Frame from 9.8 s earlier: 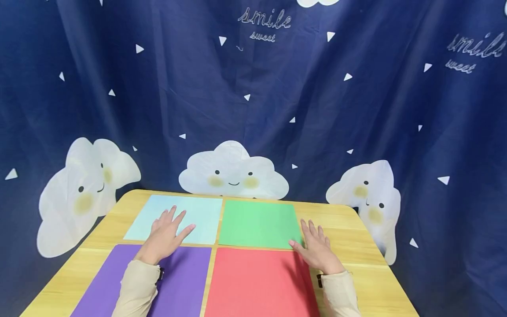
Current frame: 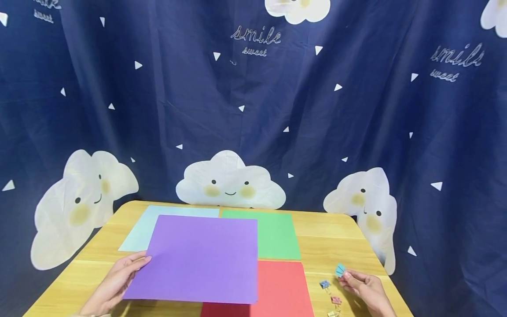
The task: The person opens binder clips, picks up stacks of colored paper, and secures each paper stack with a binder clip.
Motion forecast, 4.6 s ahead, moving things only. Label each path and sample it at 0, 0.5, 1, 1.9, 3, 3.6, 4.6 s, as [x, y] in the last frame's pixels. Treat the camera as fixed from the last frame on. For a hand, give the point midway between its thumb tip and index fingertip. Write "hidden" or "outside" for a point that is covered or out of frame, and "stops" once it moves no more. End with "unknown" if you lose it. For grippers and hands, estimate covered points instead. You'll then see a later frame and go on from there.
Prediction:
purple paper stack: [198, 255] [203, 257] [204, 258] [208, 259] [213, 262] [217, 263] [222, 262]
teal binder clip: [340, 270] [334, 265] [312, 247] [281, 252] [273, 259] [271, 261] [273, 257]
left hand: [147, 258] [154, 259] [157, 259] [160, 261] [164, 261] [168, 262] [173, 263]
right hand: [342, 277] [335, 271] [314, 249] [282, 256] [274, 263] [271, 265] [271, 257]

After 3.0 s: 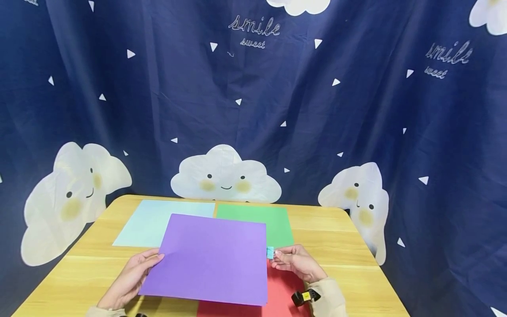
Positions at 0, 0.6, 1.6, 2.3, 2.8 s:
purple paper stack: [211, 256] [214, 258] [219, 257] [224, 260] [222, 260]
left hand: [161, 256] [165, 257] [170, 258] [174, 256] [169, 257]

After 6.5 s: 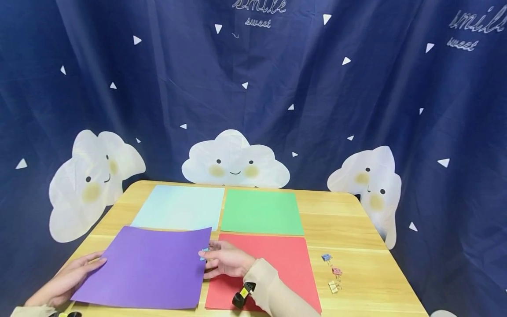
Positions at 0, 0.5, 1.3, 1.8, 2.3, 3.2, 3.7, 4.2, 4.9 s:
right hand: [201, 249] [201, 250] [204, 248] [210, 243] [218, 240] [255, 232] [280, 228] [306, 227] [327, 245]

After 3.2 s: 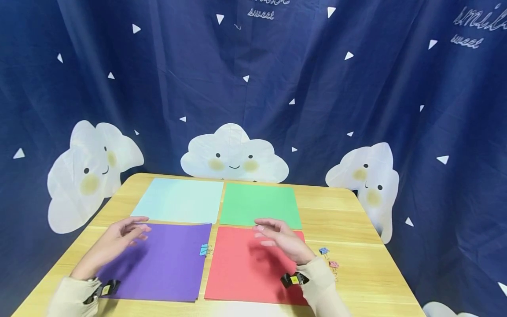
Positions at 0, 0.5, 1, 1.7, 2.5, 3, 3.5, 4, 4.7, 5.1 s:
blue binder clip: [323, 251] [323, 251] [323, 251] [323, 251] [323, 251] [323, 252] [323, 253] [326, 245] [328, 242] [330, 242]
left hand: [143, 224] [171, 221] [188, 222] [201, 223] [221, 231] [223, 240] [223, 239] [222, 240] [228, 231] [230, 229]
right hand: [255, 226] [280, 223] [305, 221] [325, 239] [331, 255] [328, 258] [326, 259] [329, 248] [329, 243] [332, 242]

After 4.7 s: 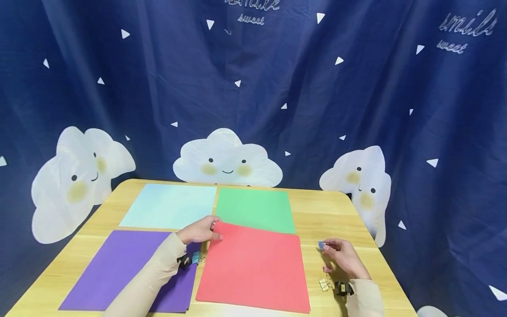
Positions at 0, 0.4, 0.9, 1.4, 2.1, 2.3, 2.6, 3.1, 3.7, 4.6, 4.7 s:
red paper stack: [254, 265] [254, 264] [257, 265] [259, 263] [258, 263] [258, 263] [255, 262] [253, 260] [247, 253] [245, 247] [244, 246]
left hand: [220, 237] [222, 235] [219, 241] [221, 238] [219, 235] [218, 235] [216, 236] [212, 237] [205, 235] [200, 232] [199, 231]

